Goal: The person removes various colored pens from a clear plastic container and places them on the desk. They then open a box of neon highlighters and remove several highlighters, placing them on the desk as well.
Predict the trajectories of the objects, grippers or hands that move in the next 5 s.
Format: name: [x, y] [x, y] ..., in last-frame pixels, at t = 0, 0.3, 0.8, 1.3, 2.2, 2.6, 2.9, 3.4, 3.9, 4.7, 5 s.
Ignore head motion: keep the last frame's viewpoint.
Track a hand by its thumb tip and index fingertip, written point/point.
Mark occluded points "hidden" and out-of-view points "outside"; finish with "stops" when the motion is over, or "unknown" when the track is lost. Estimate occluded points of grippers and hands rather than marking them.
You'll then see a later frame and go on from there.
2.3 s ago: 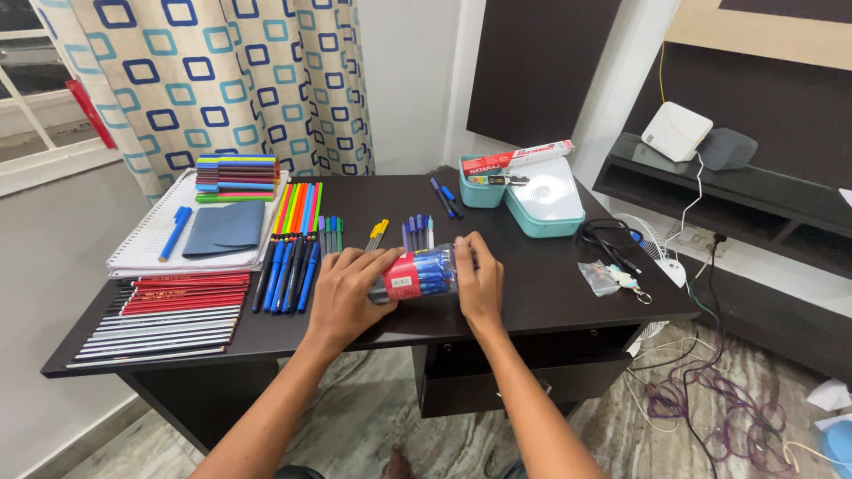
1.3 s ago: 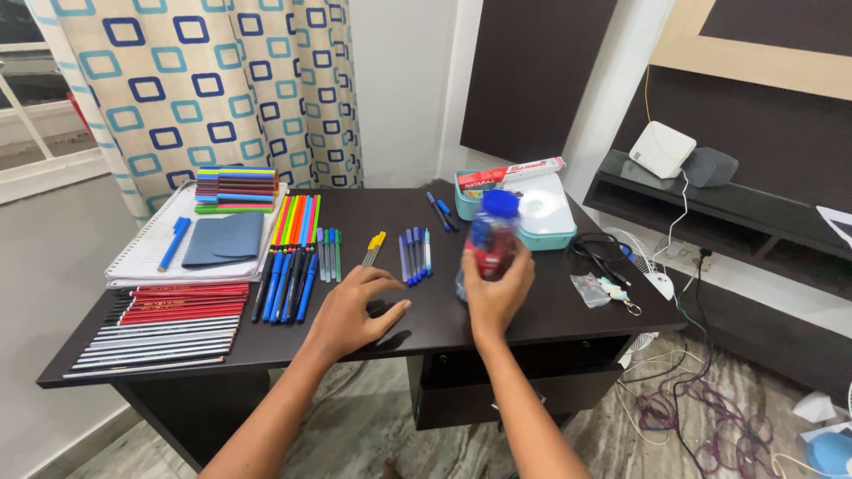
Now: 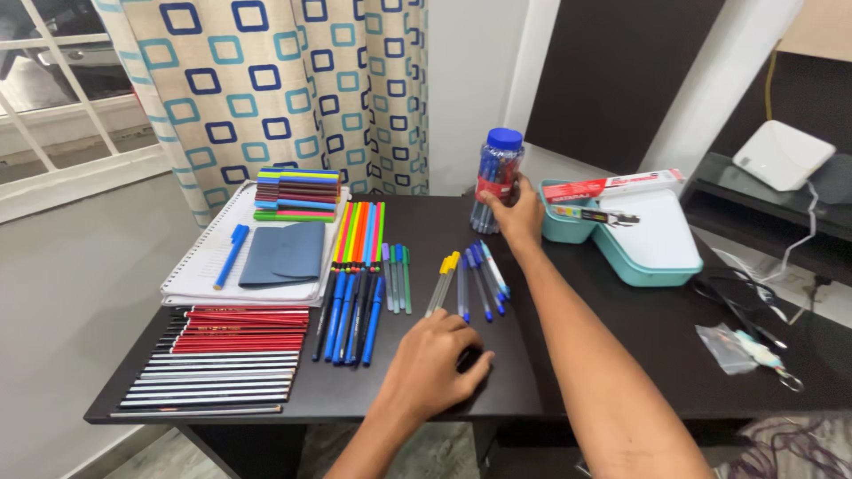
DOMS neon pencil box: [594, 216] [594, 216] [594, 216] [594, 216] [611, 227] [601, 242] [504, 267] [493, 288] [473, 311] [442, 319] [429, 312]
left hand: [486, 359]/[475, 349] [487, 357]/[472, 350] [488, 357]/[476, 350] [487, 359]/[476, 354] [483, 351]/[473, 342] [475, 341]/[468, 316] [473, 332]/[456, 275] [458, 327]/[432, 268] [484, 342]/[462, 295] [470, 339]/[459, 301] [456, 323]/[433, 283]
right hand: [480, 194]/[510, 174] [470, 184]/[501, 164] [497, 212]/[518, 191] [593, 234]/[627, 215] [640, 247]/[656, 240] [682, 259]/[681, 250] [588, 236]/[578, 235] [562, 248]/[557, 263] [545, 278]/[539, 295] [545, 269]/[527, 299] [498, 265]/[507, 271]

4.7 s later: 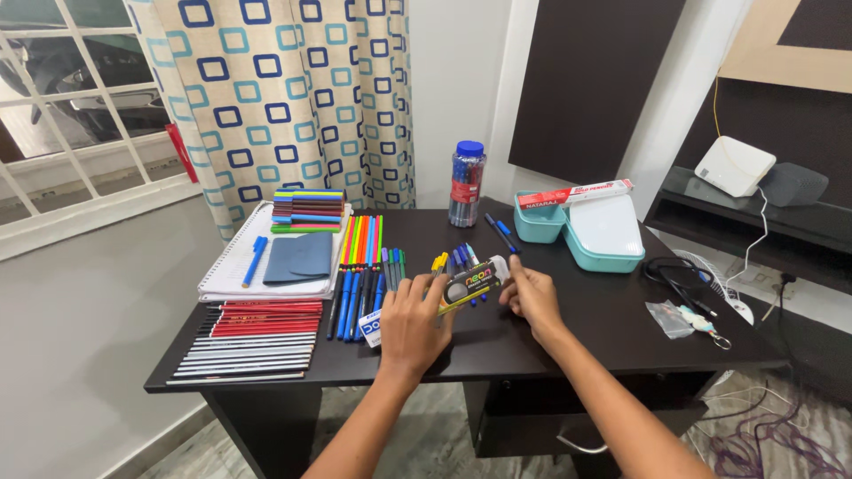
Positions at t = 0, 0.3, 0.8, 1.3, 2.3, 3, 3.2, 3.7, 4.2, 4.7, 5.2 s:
DOMS neon pencil box: [434, 301] [421, 288] [421, 280] [414, 276] [436, 291] [448, 303] stops
neon green pencil: [379, 243] [379, 243] [379, 243] [387, 240] [541, 218] [572, 296] [527, 301] [514, 304] hidden hidden hidden
left hand: [455, 307]/[444, 276] [443, 294]/[424, 261] [443, 290]/[415, 259] [437, 280]/[407, 255] [460, 303]/[439, 270] [469, 318]/[457, 285] [470, 324]/[464, 287] [467, 325]/[464, 284] stops
right hand: [517, 258]/[504, 284] [479, 257]/[488, 263] [393, 230]/[394, 227] [384, 238]/[398, 239] [545, 222]/[566, 200] [592, 307]/[573, 291] [591, 307]/[564, 294] [553, 301]/[545, 273] [545, 316]/[534, 294] [532, 327]/[528, 313] [563, 285]/[556, 283]

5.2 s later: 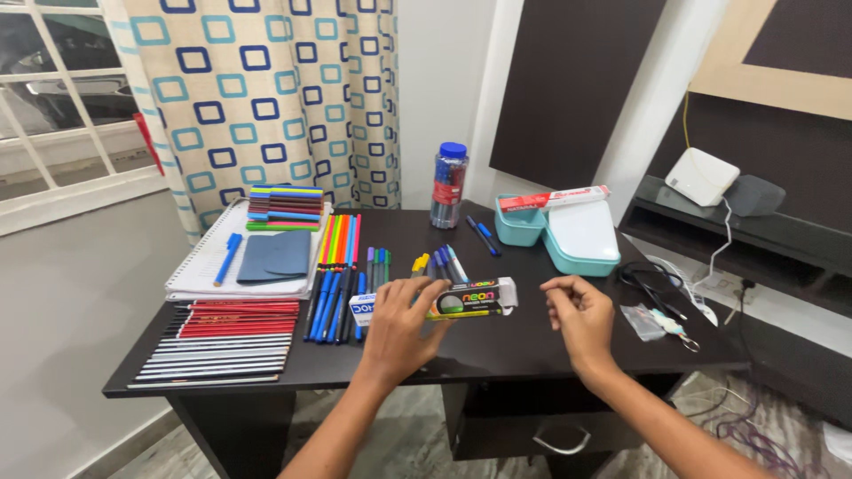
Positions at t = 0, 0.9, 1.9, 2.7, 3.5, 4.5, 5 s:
DOMS neon pencil box: [431, 302] [418, 291] [415, 292] [431, 296] [449, 309] [447, 307] [440, 306]
neon pink pencil: [355, 241] [359, 236] [414, 223] [594, 327] [536, 346] hidden hidden
left hand: [448, 322]/[446, 283] [444, 305]/[415, 266] [439, 307]/[415, 269] [445, 316]/[442, 276] [453, 332]/[466, 291] stops
right hand: [546, 288]/[539, 286] [361, 256]/[365, 253] [424, 222]/[432, 224] [673, 357]/[680, 341] [579, 368]/[590, 363] [521, 353]/[513, 333] [520, 358]/[527, 335]

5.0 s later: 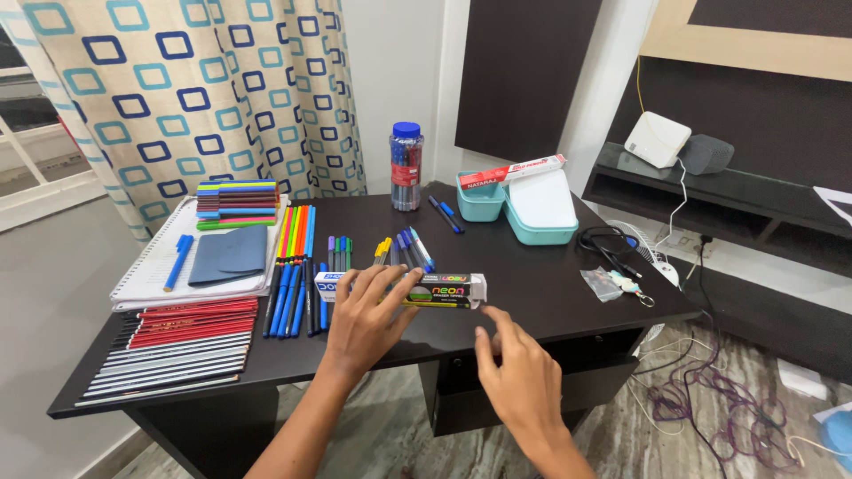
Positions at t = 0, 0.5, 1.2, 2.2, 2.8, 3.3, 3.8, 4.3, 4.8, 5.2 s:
DOMS neon pencil box: [399, 289] [404, 289] [402, 288] [381, 273] [382, 272] [379, 275] [376, 272] [382, 274] [384, 275] [388, 278]
neon blue pencil: [310, 233] [310, 233] [310, 233] [310, 233] [313, 228] [421, 170] [533, 217] [523, 241] [531, 243] [479, 269]
left hand: [416, 309]/[418, 269] [419, 308]/[422, 270] [417, 308]/[417, 266] [402, 287]/[379, 249] [405, 286]/[379, 251] [402, 286]/[382, 250] [395, 286]/[384, 249] [402, 290]/[388, 251] [404, 291]/[393, 252] [407, 293]/[396, 255]
right hand: [481, 331]/[488, 309] [462, 338]/[469, 306] [508, 291]/[491, 292] [328, 249]/[318, 248] [330, 239]/[323, 238] [456, 168]/[463, 164] [583, 210]/[597, 195] [570, 232]/[583, 218] [571, 238]/[589, 224] [508, 271]/[532, 242]

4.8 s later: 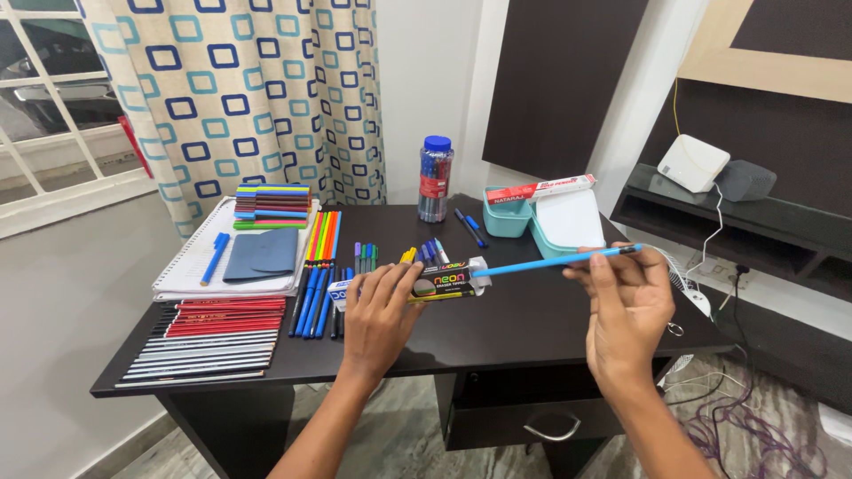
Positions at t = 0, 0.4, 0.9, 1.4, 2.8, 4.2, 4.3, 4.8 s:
neon blue pencil: [556, 261] [503, 284] hidden hidden hidden hidden hidden hidden
neon blue pencil: [337, 238] [337, 238] [337, 238] [337, 238] [337, 238] [348, 229] [348, 227] [449, 197]
right hand: [597, 259]/[616, 245] [531, 287]/[557, 260] [528, 292]/[529, 283] [510, 298]/[491, 295] [353, 255]/[339, 252] [346, 253]/[337, 249] [351, 248]/[337, 240] [493, 198]/[494, 192]

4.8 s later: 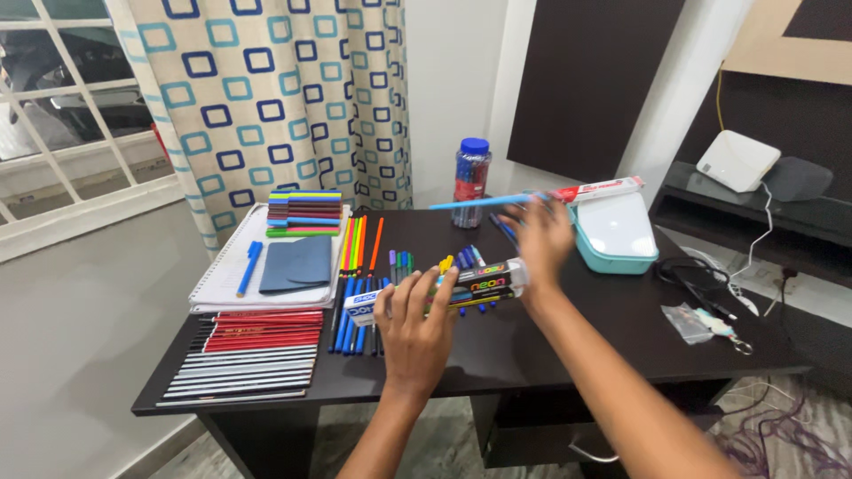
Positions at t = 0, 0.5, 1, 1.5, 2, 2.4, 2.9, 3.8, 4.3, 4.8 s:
DOMS neon pencil box: [435, 293] [426, 293] [426, 296] [426, 297] [434, 297] [437, 300] [436, 298] [434, 300] [426, 296] [412, 291]
neon blue pencil: [487, 202] [572, 275] [559, 279] [556, 281] [539, 283] [516, 290] hidden hidden hidden hidden
left hand: [452, 308]/[452, 270] [443, 303]/[450, 269] [444, 309]/[455, 272] [444, 311]/[453, 274] [451, 315]/[462, 277] [454, 318]/[465, 277] [453, 318]/[461, 276] [454, 315]/[462, 275] [442, 306]/[449, 271] [435, 298]/[427, 262]
right hand: [536, 203]/[536, 196] [612, 271]/[608, 272] [599, 276]/[597, 278] [597, 276]/[595, 279] [584, 273]/[582, 271] [520, 297]/[516, 280] [545, 279]/[520, 294] [536, 289]/[500, 295] [564, 274]/[537, 301] [423, 267]/[412, 256]

